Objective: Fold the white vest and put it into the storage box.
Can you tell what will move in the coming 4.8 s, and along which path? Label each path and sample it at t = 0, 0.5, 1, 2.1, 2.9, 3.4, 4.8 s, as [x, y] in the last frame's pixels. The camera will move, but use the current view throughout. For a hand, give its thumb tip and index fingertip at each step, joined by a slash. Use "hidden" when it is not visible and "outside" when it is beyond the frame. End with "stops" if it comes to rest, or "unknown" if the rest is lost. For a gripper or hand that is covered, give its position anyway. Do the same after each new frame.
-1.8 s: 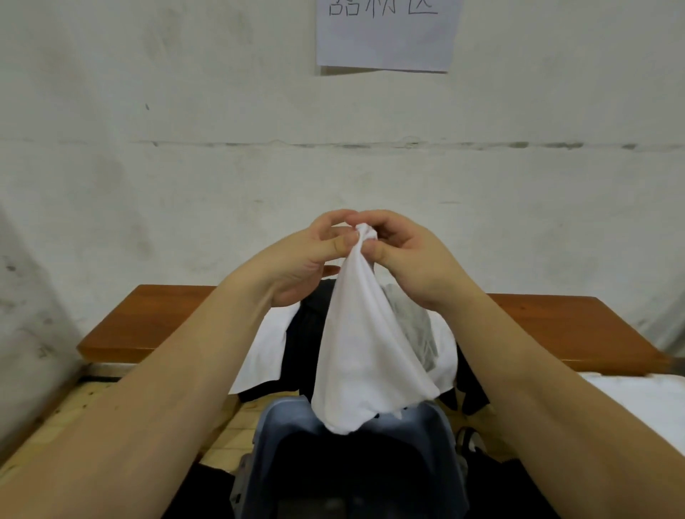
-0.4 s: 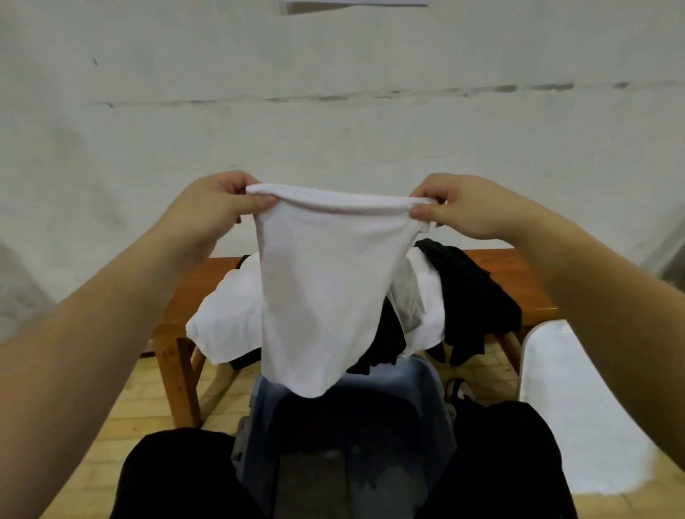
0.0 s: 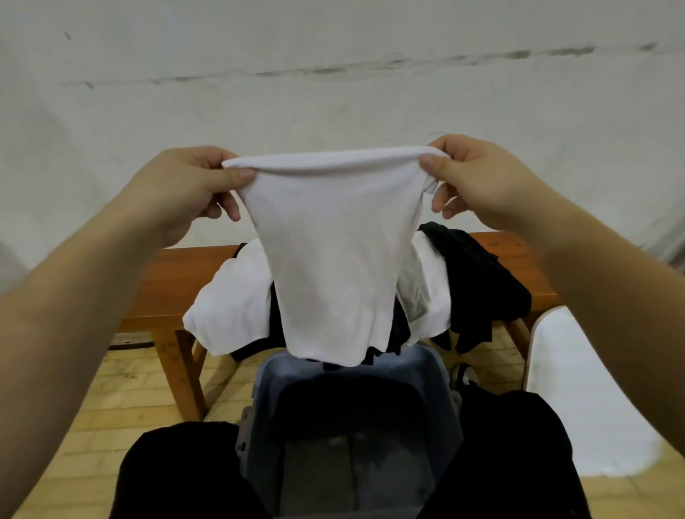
white vest: [334, 246] [343, 209] [342, 268] [351, 278] [370, 377] [375, 446] [391, 437]
left hand: [250, 172]/[253, 177] [284, 133]/[287, 133] [298, 267]/[303, 264] [323, 277]/[326, 274] [327, 373]/[326, 377] [344, 455]/[334, 462] [364, 444]/[361, 450]
right hand: [422, 157]/[417, 167] [402, 125]/[397, 129] [388, 260]/[390, 265] [392, 316]/[377, 327] [404, 390]/[399, 392] [411, 452]/[412, 459] [405, 421]/[407, 429]

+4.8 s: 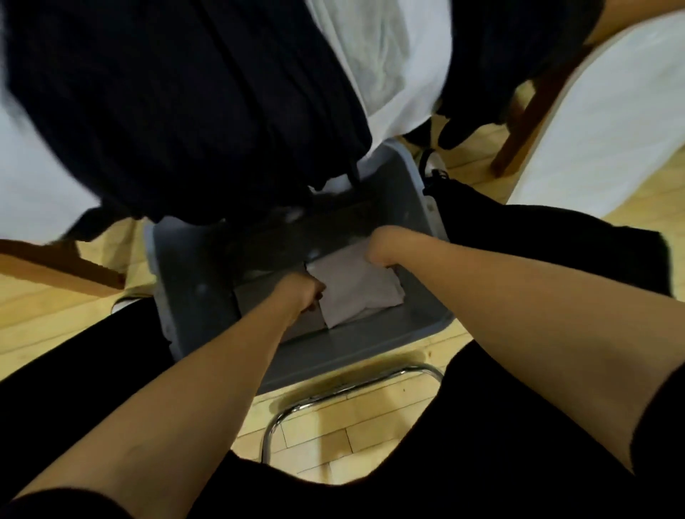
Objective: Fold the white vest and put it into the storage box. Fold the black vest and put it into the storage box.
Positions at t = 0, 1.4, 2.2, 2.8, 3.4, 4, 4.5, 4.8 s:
white vest: [355, 282] [348, 268] stops
left hand: [322, 287]/[320, 292] [464, 2]/[476, 2] unknown
right hand: [371, 255]/[374, 261] [548, 50]/outside unknown

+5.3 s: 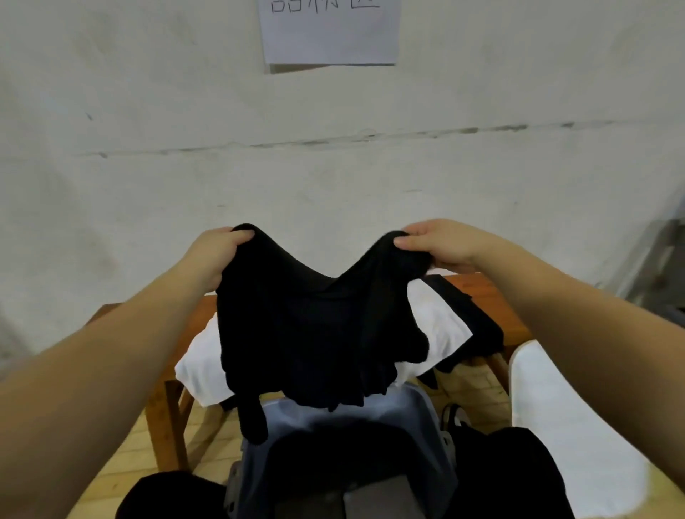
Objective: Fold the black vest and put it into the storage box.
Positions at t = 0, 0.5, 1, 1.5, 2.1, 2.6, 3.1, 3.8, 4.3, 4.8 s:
black vest: [319, 326] [344, 312] [342, 318] [326, 310] [343, 312] [353, 310] [355, 325] [313, 335] [278, 341] [265, 345]
left hand: [253, 232]/[255, 235] [330, 248]/[339, 276] [265, 230]/[265, 234] [245, 159]/[241, 133] [247, 165]/[255, 160] [261, 161]/[269, 165] [280, 211]/[277, 214] [321, 196]/[324, 199] [268, 197]/[279, 200] [246, 197]/[255, 199]
right hand: [397, 245]/[394, 257] [360, 144]/[352, 147] [405, 146]/[398, 159] [415, 161]/[408, 171] [410, 144]/[409, 152] [453, 131]/[416, 148] [412, 169]/[398, 176] [324, 187]/[326, 190] [308, 356]/[308, 350] [304, 370]/[317, 365]

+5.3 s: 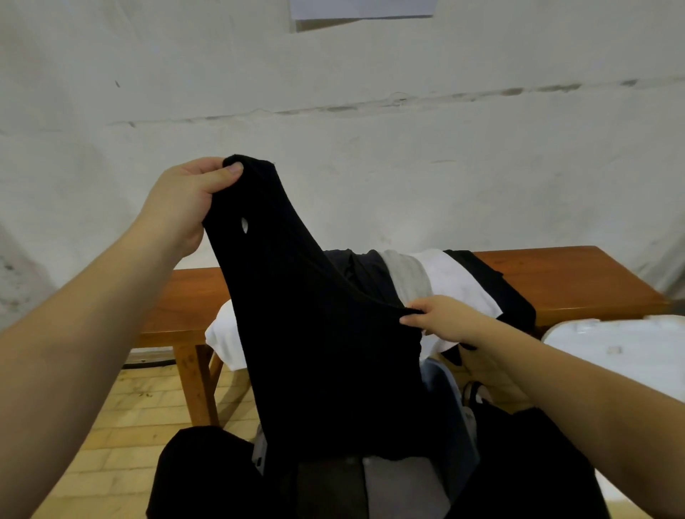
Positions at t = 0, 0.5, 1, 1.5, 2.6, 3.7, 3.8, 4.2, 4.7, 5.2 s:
black vest: [316, 337] [336, 330] [347, 332] [369, 313] [347, 327] [349, 322] [350, 320] [351, 289] [355, 330] [352, 289]
left hand: [239, 165]/[249, 165] [287, 170]/[296, 172] [323, 213]/[318, 220] [373, 348]/[332, 290] [216, 243]/[229, 247] [210, 272]/[221, 266] [204, 269]/[213, 268] [191, 236]/[203, 232] [216, 152]/[235, 157] [359, 182]/[366, 184]
right hand: [399, 319]/[402, 326] [377, 271]/[368, 260] [361, 259]/[347, 259] [378, 215]/[364, 211] [487, 243]/[476, 252] [481, 257]/[473, 257] [484, 254]/[484, 261] [500, 220]/[485, 222] [448, 140]/[437, 150] [356, 202]/[359, 186]

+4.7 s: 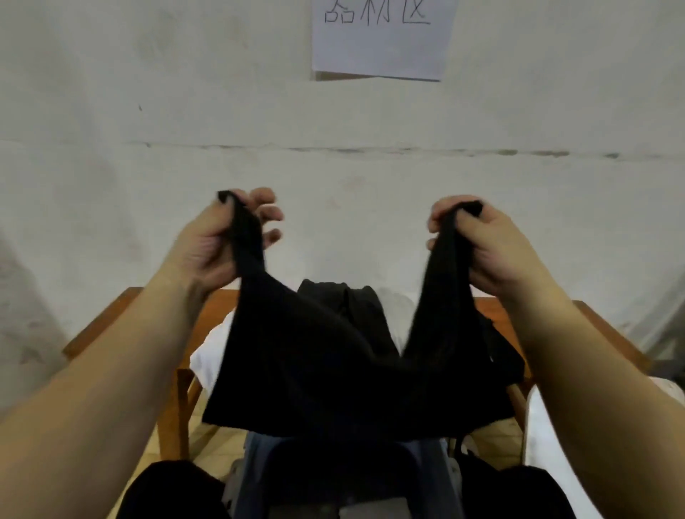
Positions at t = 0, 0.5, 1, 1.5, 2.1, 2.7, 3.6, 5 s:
black vest: [353, 375] [354, 333] [372, 351] [383, 326] [368, 331] [376, 294] [391, 307] [384, 337]
left hand: [236, 191]/[253, 196] [370, 234]/[375, 234] [376, 249]/[368, 241] [394, 352]/[356, 293] [313, 250]/[327, 250] [323, 223]/[332, 224] [368, 245]/[373, 242] [368, 332]/[345, 326]
right hand: [455, 204]/[443, 209] [363, 247]/[368, 234] [367, 259]/[361, 242] [390, 228]/[399, 220] [449, 276]/[447, 276] [471, 229]/[466, 231] [460, 247]/[454, 263] [435, 340]/[432, 342]

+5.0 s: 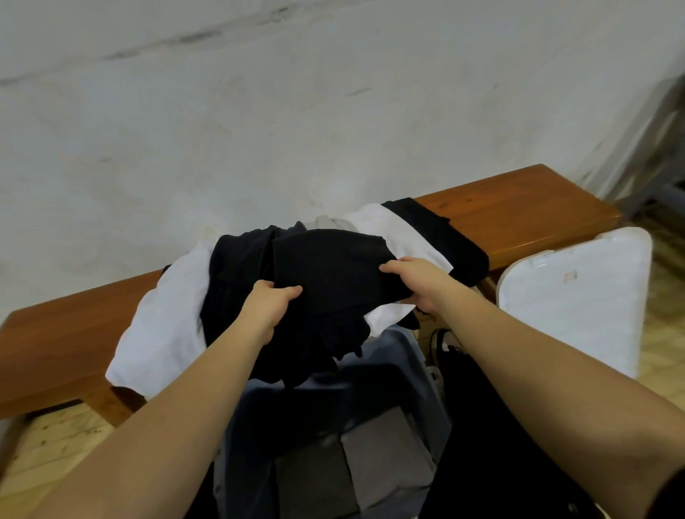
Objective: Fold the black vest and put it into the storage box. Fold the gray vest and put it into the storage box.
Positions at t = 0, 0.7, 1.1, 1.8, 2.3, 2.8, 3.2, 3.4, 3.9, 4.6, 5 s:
black vest: [334, 273] [323, 277] [340, 307] [333, 456] [301, 439] [312, 474] [309, 465] [322, 465] stops
gray vest: [332, 224] [332, 224] [332, 224] [332, 224] [332, 224] [332, 224] [332, 224] [332, 224] [332, 224] [332, 224] [341, 248]
left hand: [301, 284]/[275, 284] [306, 293]/[339, 314] [293, 349]/[312, 341] [286, 462]/[286, 469] [272, 459]/[269, 462] [275, 514]/outside unknown
right hand: [382, 269]/[381, 271] [346, 211]/[341, 214] [377, 248]/[373, 253] [373, 438]/[380, 445] [346, 433]/[343, 437] [361, 492]/[357, 489] [353, 468]/[353, 475] [347, 450]/[353, 457] [369, 363]/[364, 366] [377, 301]/[378, 282] [374, 270]/[374, 279]

